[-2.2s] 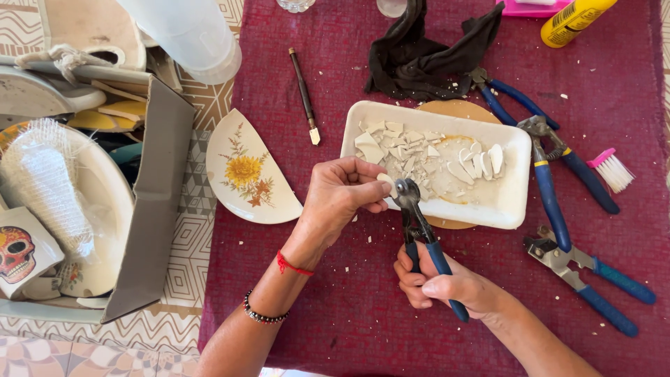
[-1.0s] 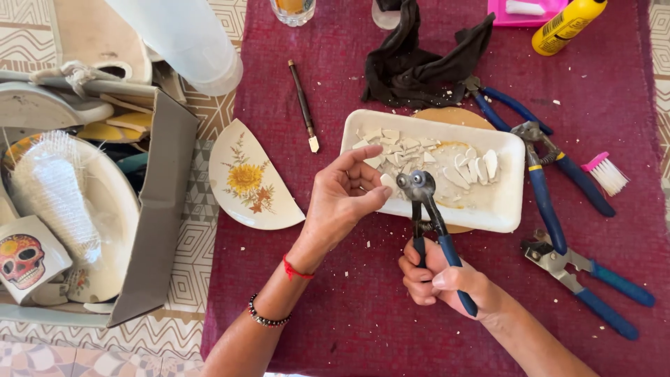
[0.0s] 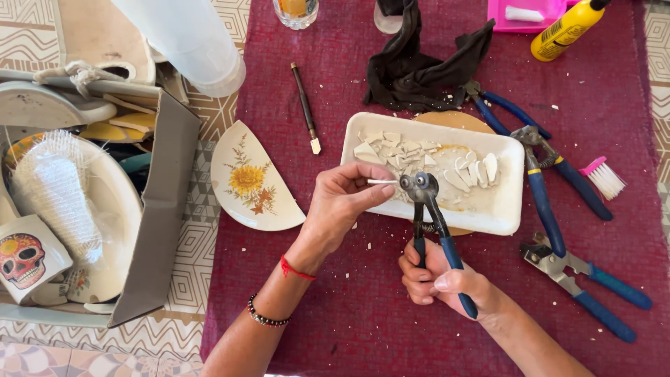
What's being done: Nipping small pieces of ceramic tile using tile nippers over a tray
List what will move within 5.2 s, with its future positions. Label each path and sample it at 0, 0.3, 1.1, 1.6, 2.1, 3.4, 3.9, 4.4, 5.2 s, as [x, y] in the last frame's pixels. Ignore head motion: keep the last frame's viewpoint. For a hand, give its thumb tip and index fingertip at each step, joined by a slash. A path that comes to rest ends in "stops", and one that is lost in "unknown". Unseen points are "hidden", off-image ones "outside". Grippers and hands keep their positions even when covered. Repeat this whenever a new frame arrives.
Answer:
wheeled tile nippers with dark blue handles: [432, 229] [430, 231] [421, 239] [418, 238] [416, 235] [429, 233] stops
small white petal-shaped ceramic piece: [382, 182] [383, 180] [384, 183] [381, 183] [383, 186] [386, 180] [396, 173] [386, 183] [384, 174]
left hand: [392, 190]/[389, 179] [390, 185]/[393, 163] [387, 183]/[388, 173] [385, 183]/[385, 172] [384, 182]/[383, 171] [384, 179]/[382, 171] [391, 184]/[380, 171] [388, 189]/[389, 168] [370, 167]/[393, 160]
right hand: [435, 282]/[419, 266] [435, 286]/[418, 270] [427, 296]/[413, 276] [419, 293]/[413, 277] [409, 285]/[416, 276] [430, 288]/[423, 271] [435, 281]/[423, 266] [433, 285]/[418, 266] [431, 285]/[419, 266]

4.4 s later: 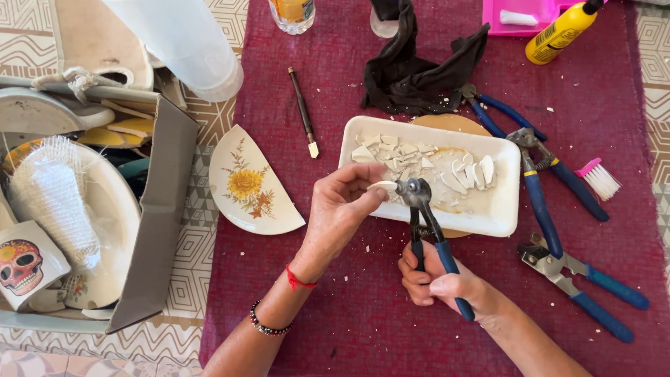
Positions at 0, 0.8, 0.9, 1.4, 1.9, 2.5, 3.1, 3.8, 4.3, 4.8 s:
small white petal-shaped ceramic piece: [383, 186] [381, 177] [380, 176] [376, 175] [381, 174] [369, 178] [383, 181] [386, 193] stops
left hand: [385, 192]/[386, 172] [367, 170]/[390, 163] [355, 162]/[388, 161] [369, 170]/[377, 148] [373, 175]/[379, 152] [384, 183]/[385, 174] [384, 184]/[381, 186] [388, 195]/[391, 187] stops
right hand: [431, 287]/[417, 269] [429, 288]/[417, 269] [431, 286]/[418, 268] [432, 284]/[417, 267] [433, 284]/[417, 267] [432, 286]/[418, 268] [431, 287]/[417, 269] [427, 295]/[415, 277] stops

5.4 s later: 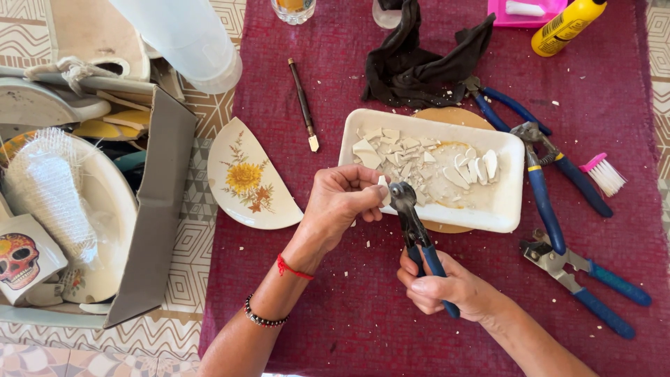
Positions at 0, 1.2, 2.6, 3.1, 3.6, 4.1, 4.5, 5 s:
left hand: [386, 191]/[385, 186] [385, 197]/[397, 184] [386, 196]/[396, 182] [388, 199]/[400, 186] [395, 197]/[396, 175] [396, 196]/[395, 186] stops
right hand: [412, 286]/[415, 277] [422, 290]/[414, 276] [407, 285]/[415, 279] [426, 291]/[412, 279] [428, 284]/[416, 274] [417, 285]/[414, 275] [418, 285]/[413, 276] [412, 280]/[412, 275]

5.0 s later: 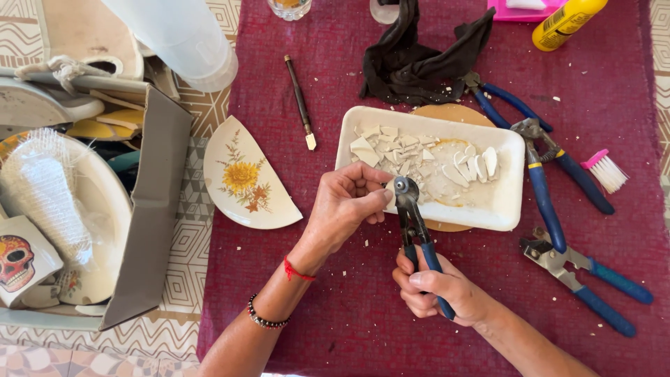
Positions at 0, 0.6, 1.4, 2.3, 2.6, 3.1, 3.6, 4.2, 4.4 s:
wheeled tile nippers with dark blue handles: [417, 232] [424, 234] [427, 230] [456, 299] [444, 300] [447, 290] [539, 265] [518, 243] [516, 241]
left hand: [391, 192]/[390, 183] [398, 196]/[395, 188] [392, 189]/[395, 154] [456, 170]/[463, 177] [415, 143]/[438, 109] [460, 161]/[472, 141] [364, 148]/[385, 132] [371, 154]/[376, 141] [368, 150]/[370, 137]
right hand: [410, 280]/[411, 274] [420, 285]/[412, 274] [422, 279]/[415, 268] [431, 333]/[440, 301] [425, 332]/[434, 305] [428, 329]/[435, 299] [461, 281]/[484, 261] [456, 271]/[469, 248] [457, 273]/[469, 249]

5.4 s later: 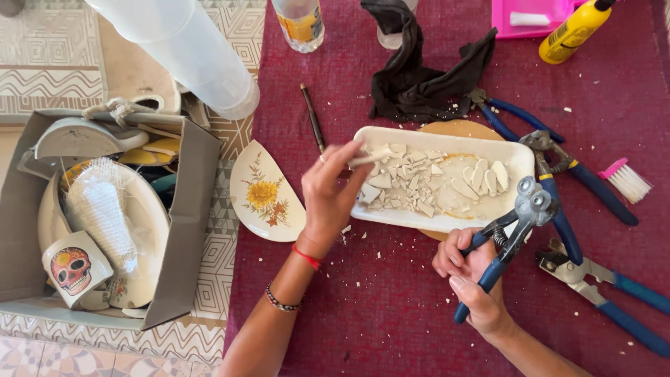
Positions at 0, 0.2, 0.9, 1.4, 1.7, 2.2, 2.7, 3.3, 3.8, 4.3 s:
wheeled tile nippers with dark blue handles: [506, 240] [505, 240] [493, 242] [491, 244] [487, 244] [474, 239] [473, 239] stops
larger white angular ceramic shard: [370, 158] [386, 170] [377, 172] [376, 171] [375, 170] [381, 172] [383, 173] [390, 181] [385, 178] [386, 186]
left hand: [371, 165]/[362, 138] [373, 177]/[372, 177] [379, 173]/[376, 171] [373, 187]/[386, 188] [382, 179]/[358, 150] [384, 181]/[372, 170] [393, 186]/[377, 182] [379, 175]/[380, 190] [388, 185]/[380, 155] [368, 161]/[380, 173]
right hand: [453, 277]/[461, 253] [452, 277]/[459, 254] [450, 279]/[455, 254] [446, 282]/[452, 256] [446, 281]/[449, 257] [441, 284]/[440, 257] [440, 283]/[439, 258] stops

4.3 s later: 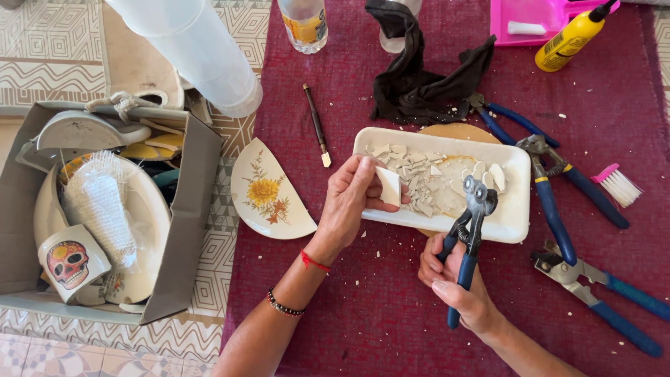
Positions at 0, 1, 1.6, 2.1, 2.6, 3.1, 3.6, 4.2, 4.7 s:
wheeled tile nippers with dark blue handles: [468, 237] [448, 243] [441, 242] [442, 241] [428, 256] [427, 256] stops
larger white angular ceramic shard: [388, 185] [396, 172] [406, 190] [393, 189] stops
left hand: [371, 160]/[382, 172] [385, 188]/[402, 186] [401, 190]/[404, 171] [391, 185]/[381, 179] [396, 184]/[391, 180] stops
right hand: [437, 283]/[435, 258] [431, 292]/[423, 271] [433, 290]/[418, 270] [435, 291]/[420, 269] [431, 308]/[412, 287] [430, 306]/[416, 290] [429, 305]/[416, 289] stops

